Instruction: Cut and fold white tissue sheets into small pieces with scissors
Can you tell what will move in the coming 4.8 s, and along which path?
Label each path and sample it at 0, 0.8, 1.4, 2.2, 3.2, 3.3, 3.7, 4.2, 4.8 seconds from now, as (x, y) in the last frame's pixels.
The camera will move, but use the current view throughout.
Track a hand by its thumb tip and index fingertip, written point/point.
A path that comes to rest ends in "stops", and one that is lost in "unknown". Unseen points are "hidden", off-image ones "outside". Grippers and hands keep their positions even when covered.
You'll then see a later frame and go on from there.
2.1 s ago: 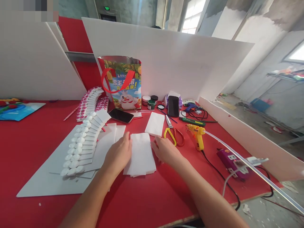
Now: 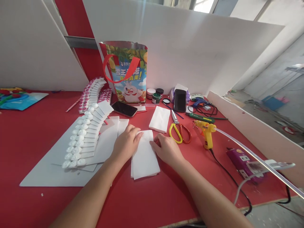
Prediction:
white tissue sheet: (160, 119) (160, 119) (160, 119) (160, 119) (161, 118) (164, 113) (164, 114) (144, 123) (146, 123)
left hand: (141, 132)/(141, 132) (153, 142)/(154, 144) (151, 140)/(153, 137) (150, 140)/(153, 139) (151, 140)/(154, 140) (150, 138)/(153, 136) (155, 139)/(145, 114) (132, 123)/(137, 120) (134, 123)/(127, 111)
right hand: (152, 142)/(154, 144) (160, 130)/(163, 128) (166, 125)/(168, 129) (167, 131)/(167, 130) (168, 123)/(170, 126) (172, 118)/(174, 120) (182, 112)/(183, 115) (165, 117)/(168, 106) (159, 125)/(155, 120)

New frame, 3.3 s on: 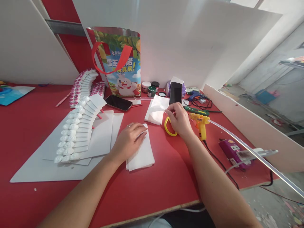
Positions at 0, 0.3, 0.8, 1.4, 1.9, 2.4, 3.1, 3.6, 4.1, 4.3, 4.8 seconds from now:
white tissue sheet: (159, 106) (157, 104) (138, 116) (140, 116) (141, 115) (142, 116) (147, 126) stops
left hand: (145, 132)/(149, 130) (150, 132)/(139, 107) (126, 116)/(131, 113) (128, 116)/(121, 104) (131, 119)/(130, 111) (130, 119)/(133, 114) (129, 117)/(127, 124) (130, 120)/(134, 117) (141, 127)/(131, 121) (139, 127)/(133, 116) (138, 123)/(138, 122)
right hand: (168, 110)/(169, 113) (176, 102)/(178, 107) (159, 109)/(163, 98) (154, 118)/(149, 113) (156, 117)/(154, 113) (159, 115)/(156, 113) (158, 114)/(164, 114) (157, 120)/(161, 119) (153, 123)/(160, 118) (153, 125)/(157, 118) (153, 125)/(157, 119)

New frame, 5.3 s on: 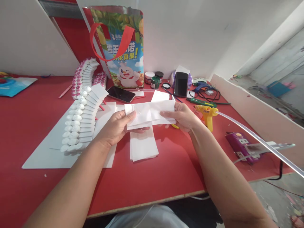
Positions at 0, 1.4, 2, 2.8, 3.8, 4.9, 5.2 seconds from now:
scissors with yellow and red handles: (177, 119) (177, 119) (177, 119) hidden (179, 111) (161, 126) (162, 125)
white tissue sheet: (150, 114) (154, 117) (156, 118) (155, 113) (137, 110) (139, 113) (139, 113)
left hand: (140, 113)/(142, 114) (138, 120)/(141, 119) (146, 119)/(135, 124) (148, 120)/(149, 116) (140, 113)/(139, 116) (143, 115)/(142, 118) (143, 115)/(142, 117)
right hand: (159, 116)/(160, 109) (170, 112)/(168, 111) (169, 111)/(167, 113) (154, 112)/(161, 114) (177, 117)/(180, 110) (156, 137)/(154, 129) (155, 137)/(156, 130)

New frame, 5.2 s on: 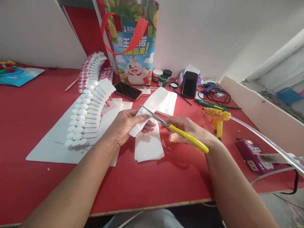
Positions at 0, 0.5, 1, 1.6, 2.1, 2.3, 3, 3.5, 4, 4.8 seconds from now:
scissors with yellow and red handles: (173, 128) (173, 128) (173, 128) (175, 128) (187, 121) (189, 121) (186, 125) (187, 127) stops
white tissue sheet: (147, 112) (147, 112) (146, 113) (139, 123) (139, 119) (140, 118) (130, 115) stops
white tissue sheet: (168, 104) (168, 104) (168, 104) (168, 104) (168, 104) (168, 104) (168, 104) (168, 104) (169, 102) (178, 104)
left hand: (152, 114)/(150, 117) (152, 115)/(150, 118) (151, 116)/(149, 118) (152, 117)/(149, 119) (142, 103)/(150, 109) (141, 107)/(140, 104) (163, 138)/(161, 140) (160, 131)/(160, 134) (158, 130)/(159, 134) (149, 109)/(146, 100)
right hand: (165, 140)/(164, 132) (164, 139)/(164, 132) (163, 140)/(165, 132) (164, 138)/(168, 133) (177, 115)/(185, 118) (184, 117)/(190, 119) (177, 116)/(178, 117) (169, 110)/(168, 111) (162, 112)/(170, 113) (193, 95)/(188, 96)

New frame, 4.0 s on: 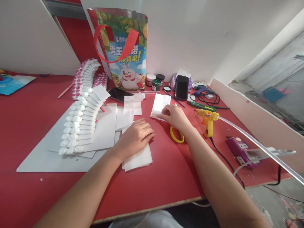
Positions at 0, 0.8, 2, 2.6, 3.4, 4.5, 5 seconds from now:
white tissue sheet: (161, 106) (165, 109) (150, 117) (155, 115) (157, 122) (156, 124) (156, 125)
left hand: (153, 133)/(154, 137) (143, 113)/(140, 104) (139, 114)/(141, 110) (138, 115)/(137, 107) (138, 115)/(137, 117) (144, 119)/(143, 116) (146, 121)/(139, 120)
right hand: (156, 115)/(164, 116) (182, 99)/(178, 100) (163, 123)/(161, 117) (168, 115)/(168, 111) (172, 111)/(173, 112) (170, 113)/(170, 103) (171, 112)/(169, 109)

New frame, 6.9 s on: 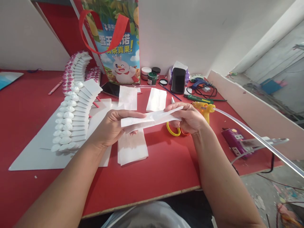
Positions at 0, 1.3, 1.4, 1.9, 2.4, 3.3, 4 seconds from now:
scissors with yellow and red handles: (176, 124) (176, 124) (176, 124) (175, 116) (173, 114) (164, 122) (164, 123)
white tissue sheet: (151, 118) (149, 124) (148, 124) (138, 110) (130, 102) (142, 110) (141, 110)
left hand: (143, 123)/(143, 117) (154, 131)/(148, 138) (152, 128)/(147, 134) (143, 115)/(141, 119) (137, 108)/(136, 110) (146, 115)/(145, 119) (146, 115)/(144, 119)
right hand: (170, 112)/(168, 110) (167, 109)/(168, 105) (170, 111)/(173, 109) (175, 121)/(178, 116) (174, 118)/(170, 118) (157, 132)/(160, 125) (155, 134)/(160, 126)

